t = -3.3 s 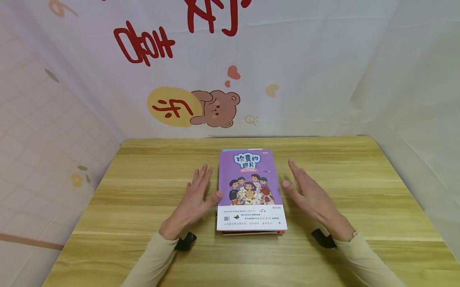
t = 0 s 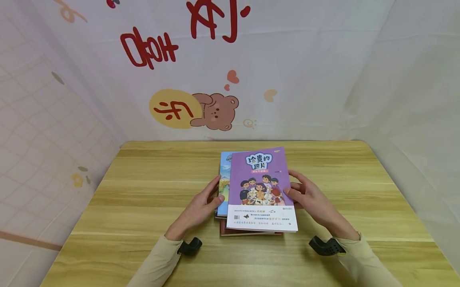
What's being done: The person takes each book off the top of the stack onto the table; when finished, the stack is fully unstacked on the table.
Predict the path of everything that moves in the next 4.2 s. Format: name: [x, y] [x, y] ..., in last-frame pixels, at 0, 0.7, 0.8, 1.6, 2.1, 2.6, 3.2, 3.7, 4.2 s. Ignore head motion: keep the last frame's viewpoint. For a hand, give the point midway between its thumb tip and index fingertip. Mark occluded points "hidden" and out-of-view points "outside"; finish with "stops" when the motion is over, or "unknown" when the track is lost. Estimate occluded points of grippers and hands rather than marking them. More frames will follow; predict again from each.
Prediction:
purple book with cartoon children: [260, 189] [272, 185] [275, 184] [311, 174] [331, 174] [345, 171] [353, 169] [350, 170] [350, 172]
right hand: [286, 179] [296, 175] [300, 173] [339, 165] [362, 165] [375, 163] [378, 159] [372, 159] [376, 165]

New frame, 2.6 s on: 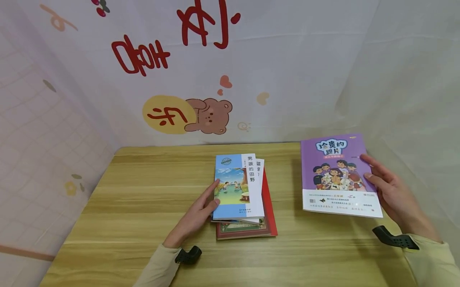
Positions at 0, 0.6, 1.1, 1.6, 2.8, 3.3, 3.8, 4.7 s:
right hand: [367, 165] [371, 161] [365, 161] [369, 166] [351, 170] [309, 176] [283, 182] [263, 187]

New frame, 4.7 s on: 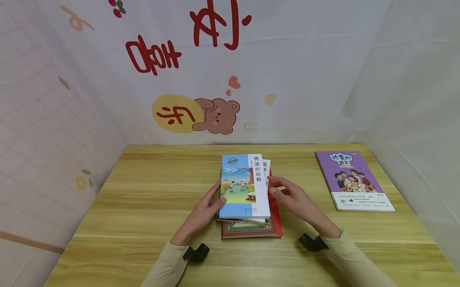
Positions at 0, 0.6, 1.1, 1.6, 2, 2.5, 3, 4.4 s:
light blue book with white title strip: [244, 185] [249, 187] [253, 188] [256, 190] [263, 190] [274, 189] [291, 180] [307, 173]
right hand: [269, 186] [263, 186] [267, 185] [271, 186] [278, 187] [291, 185] [311, 177] [327, 168]

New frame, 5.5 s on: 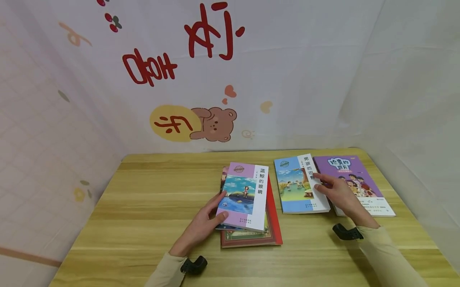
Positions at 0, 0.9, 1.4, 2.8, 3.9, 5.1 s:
pink book with whale cover: [243, 195] [243, 195] [243, 194] [238, 198] [222, 203] [167, 185]
left hand: [226, 203] [226, 202] [223, 198] [217, 204] [205, 209] [145, 198]
right hand: [316, 180] [303, 188] [280, 200] [262, 206] [258, 210] [257, 210]

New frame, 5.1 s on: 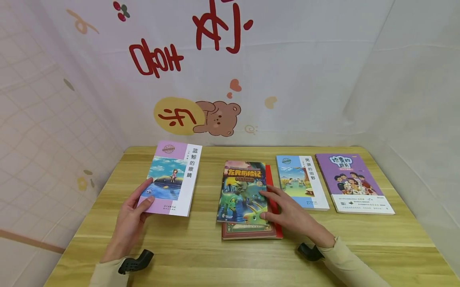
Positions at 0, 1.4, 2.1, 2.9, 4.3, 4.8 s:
pink book with whale cover: [171, 178] [149, 174] [150, 179] stops
left hand: [149, 189] [130, 183] [132, 186] [135, 182] [223, 199] [225, 199]

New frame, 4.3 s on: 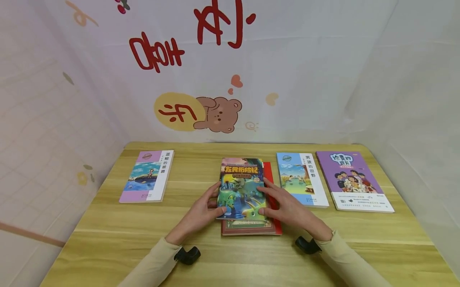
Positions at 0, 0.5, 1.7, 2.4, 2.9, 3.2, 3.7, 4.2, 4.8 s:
green dinosaur comic book: [242, 188] [239, 189] [229, 191] [216, 186] [200, 178] [195, 174] [194, 170] stops
left hand: [223, 196] [225, 196] [214, 198] [198, 193] [183, 186] [176, 183] [175, 177] stops

